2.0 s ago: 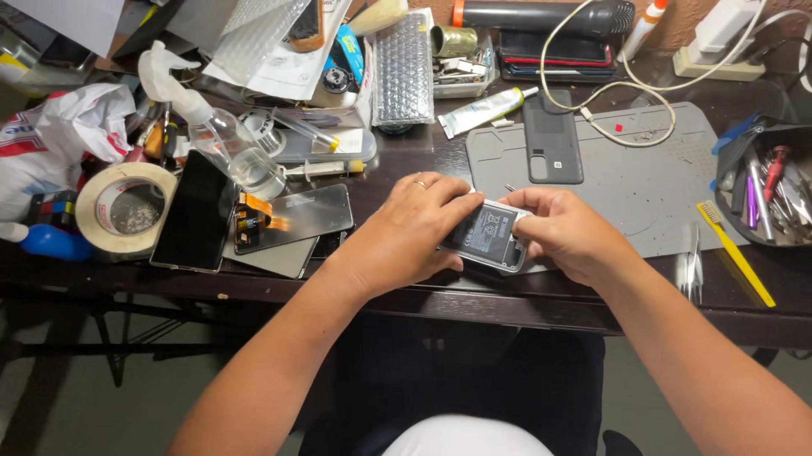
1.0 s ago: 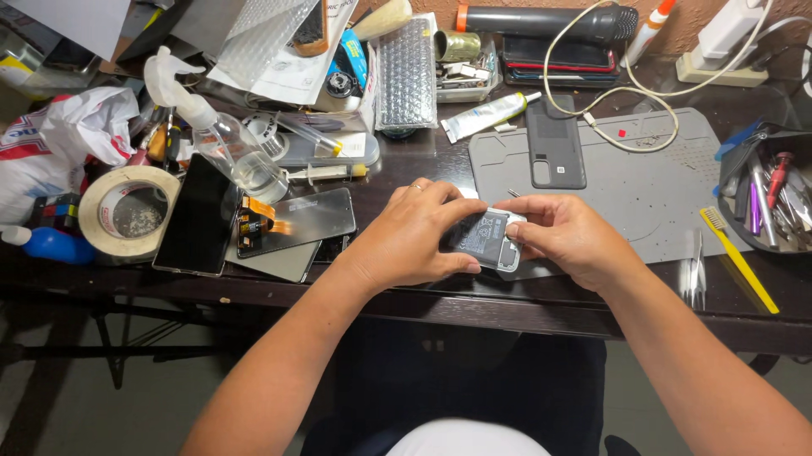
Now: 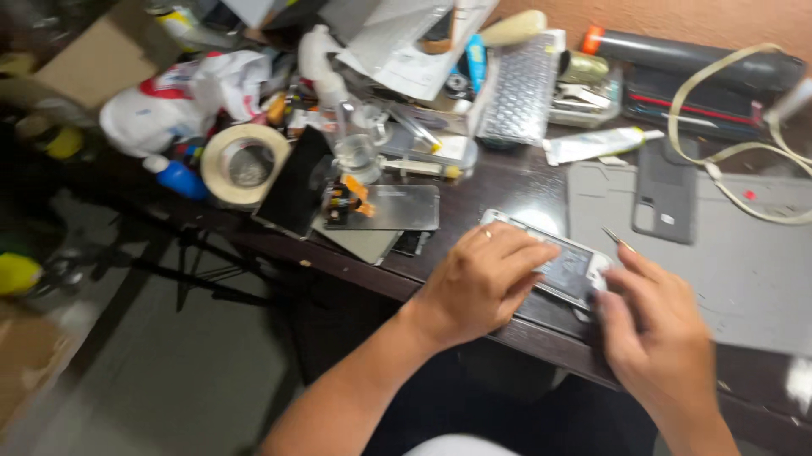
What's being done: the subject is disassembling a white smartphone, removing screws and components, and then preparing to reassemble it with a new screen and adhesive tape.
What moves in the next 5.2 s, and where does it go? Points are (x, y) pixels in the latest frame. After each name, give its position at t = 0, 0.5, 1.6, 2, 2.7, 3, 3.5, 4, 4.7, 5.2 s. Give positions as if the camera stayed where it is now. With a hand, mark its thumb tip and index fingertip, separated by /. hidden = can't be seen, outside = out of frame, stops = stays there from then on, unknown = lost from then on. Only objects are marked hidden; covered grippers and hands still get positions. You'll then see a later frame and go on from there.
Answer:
roll of cream masking tape: (246, 165) (246, 165) (262, 189) (535, 319) (583, 385) (571, 392) (565, 387) (553, 393) (542, 425) (547, 427)
left hand: (539, 271)/(556, 254) (201, 212)/(224, 181) (210, 225)/(233, 192) (517, 237)/(521, 290) (623, 291)/(571, 339) (617, 298)/(560, 352) (610, 291)/(555, 340) (608, 297)/(560, 353) (606, 331)/(546, 385) (602, 333)/(545, 384)
right hand: (607, 297)/(605, 275) (599, 296)/(608, 280) (615, 295)/(610, 290) (659, 374)/(650, 358) (679, 423)/(682, 395) (657, 423)/(661, 404) (651, 413)/(650, 387) (652, 412)/(635, 379) (664, 417)/(642, 406) (686, 430)/(653, 412)

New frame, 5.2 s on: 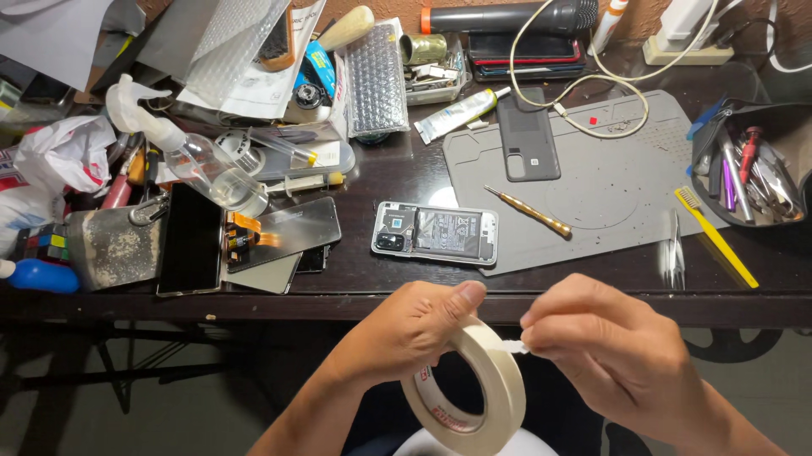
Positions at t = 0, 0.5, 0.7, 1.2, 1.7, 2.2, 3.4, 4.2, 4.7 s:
roll of cream masking tape: (463, 386) (501, 347) (499, 324) (499, 267) (458, 241) (425, 256) outside (210, 202) (210, 202)
small piece of masking tape: hidden hidden hidden hidden hidden (552, 230) (541, 226) (561, 224) (583, 228)
left hand: (479, 284)/(448, 348) (494, 346)/(475, 336) (519, 354)/(498, 326) (532, 320)/(498, 302) (538, 284)/(492, 289) (509, 297)/(469, 293) (117, 270)/(85, 266) (241, 234)/(246, 217) (584, 235)/(583, 235)
right hand: (551, 345)/(528, 339) (577, 355)/(549, 348) (601, 348)/(561, 337) (552, 296)/(554, 281) (552, 267)/(556, 255) (553, 206)/(544, 204) (548, 228)/(546, 222) (572, 234)/(566, 217) (583, 242)/(589, 223)

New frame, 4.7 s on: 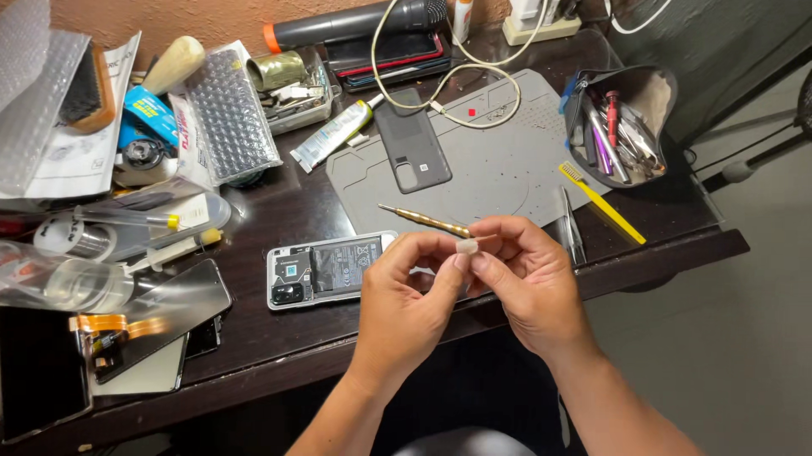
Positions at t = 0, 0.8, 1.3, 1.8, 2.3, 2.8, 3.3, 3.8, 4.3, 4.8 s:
small piece of masking tape: (467, 246) (452, 260) (457, 261) (456, 267) (454, 274) (453, 278) (448, 276) (442, 282) (385, 276) (350, 279)
left hand: (467, 257)/(466, 255) (447, 262)/(449, 262) (454, 278)/(454, 269) (450, 277)/(452, 276) (453, 278)/(454, 280) (453, 277)/(460, 280) (447, 272)/(454, 280) (429, 286)/(435, 289) (369, 280)/(376, 279) (336, 282)/(343, 288)
right hand: (473, 257)/(474, 236) (465, 271)/(466, 266) (464, 269)/(469, 252) (465, 273)/(460, 253) (463, 278)/(456, 268) (465, 280)/(455, 276) (466, 285)/(450, 281) (450, 275)/(442, 269) (402, 266)/(397, 268) (462, 231)/(449, 231)

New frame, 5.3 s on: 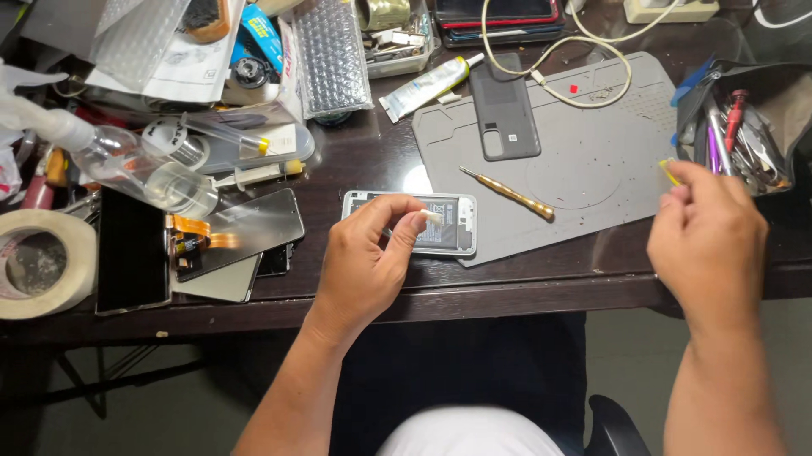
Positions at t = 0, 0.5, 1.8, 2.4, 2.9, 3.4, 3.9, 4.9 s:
small piece of masking tape: (433, 217) (427, 214) (451, 195) (466, 191) (468, 185) (468, 187) (471, 186) (462, 184)
metal tweezers: (596, 216) (529, 217) (504, 231) (531, 228) (527, 224) (497, 229) (529, 225) (553, 171)
black phone battery: (429, 223) (429, 223) (429, 223) (452, 221) (460, 220) (455, 222) (457, 221) (453, 213)
left hand: (418, 216)/(425, 214) (415, 214)/(419, 223) (440, 193)/(444, 196) (457, 188)/(453, 192) (462, 182)/(455, 191) (462, 183)/(454, 192) (465, 184)/(458, 191) (452, 178)/(448, 184)
right hand: (677, 203)/(670, 168) (536, 215)/(535, 195) (478, 240)/(491, 236) (482, 237)/(501, 234) (483, 235)/(495, 231) (481, 237)/(486, 238) (484, 235)/(510, 238) (479, 190)/(478, 198)

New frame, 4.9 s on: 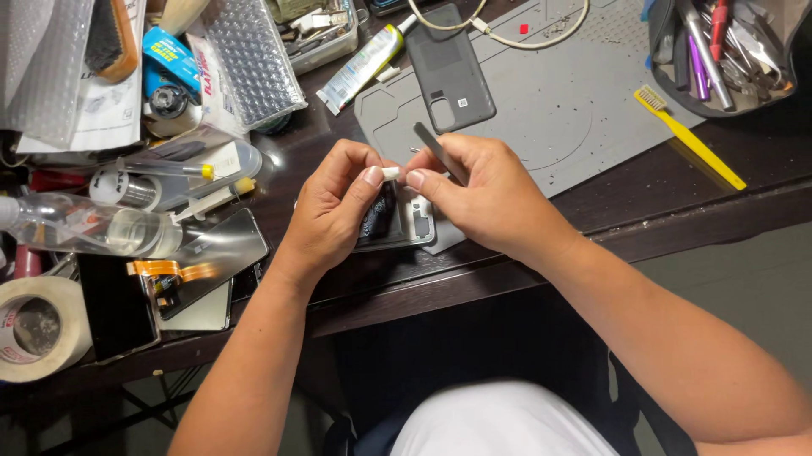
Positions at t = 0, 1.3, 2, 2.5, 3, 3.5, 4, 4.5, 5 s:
small piece of masking tape: (391, 174) (388, 175) (407, 216) (403, 217) hidden hidden hidden hidden hidden
metal tweezers: (441, 155) (424, 151) (416, 176) (393, 192) (381, 197) (379, 197) (378, 197) (382, 188) (392, 171)
black phone battery: (376, 212) (374, 217) (371, 220) (367, 221) (365, 216) (361, 215) (361, 216) (360, 216) (353, 217)
left hand: (378, 170)/(379, 177) (372, 171)/(378, 172) (379, 174)/(383, 136) (368, 172)/(384, 149) (358, 164)/(374, 149) (353, 163)/(369, 147) stops
right hand: (409, 177)/(411, 186) (400, 174)/(397, 180) (426, 194)/(426, 196) (411, 209)/(423, 207) (406, 204)/(418, 208) (404, 205)/(414, 204) (403, 203)/(408, 199) (403, 199)/(406, 196) (398, 208)/(400, 197)

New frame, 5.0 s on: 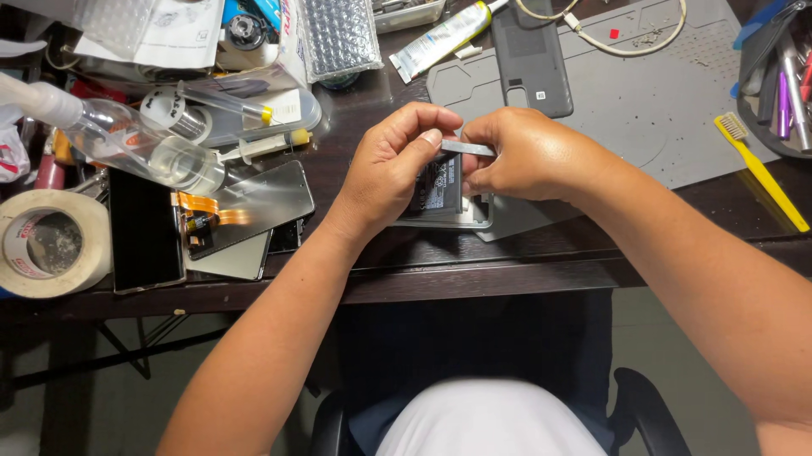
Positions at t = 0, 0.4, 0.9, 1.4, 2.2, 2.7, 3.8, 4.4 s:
metal tweezers: (471, 148) (471, 151) (505, 193) (493, 231) (516, 194) (492, 221) (489, 208) (495, 203)
left hand: (444, 135)/(464, 121) (439, 133)/(459, 121) (439, 133)/(458, 124) (437, 133)/(457, 126) (438, 134)/(459, 126) (439, 133)/(460, 125) (440, 156)/(468, 129) (448, 234)/(448, 130)
right hand: (468, 186)/(472, 176) (469, 185)/(478, 191) (503, 202)/(481, 198) (520, 211)/(482, 206) (510, 207)/(475, 198) (520, 219)/(472, 209) (466, 226)/(464, 138) (468, 229)/(466, 138)

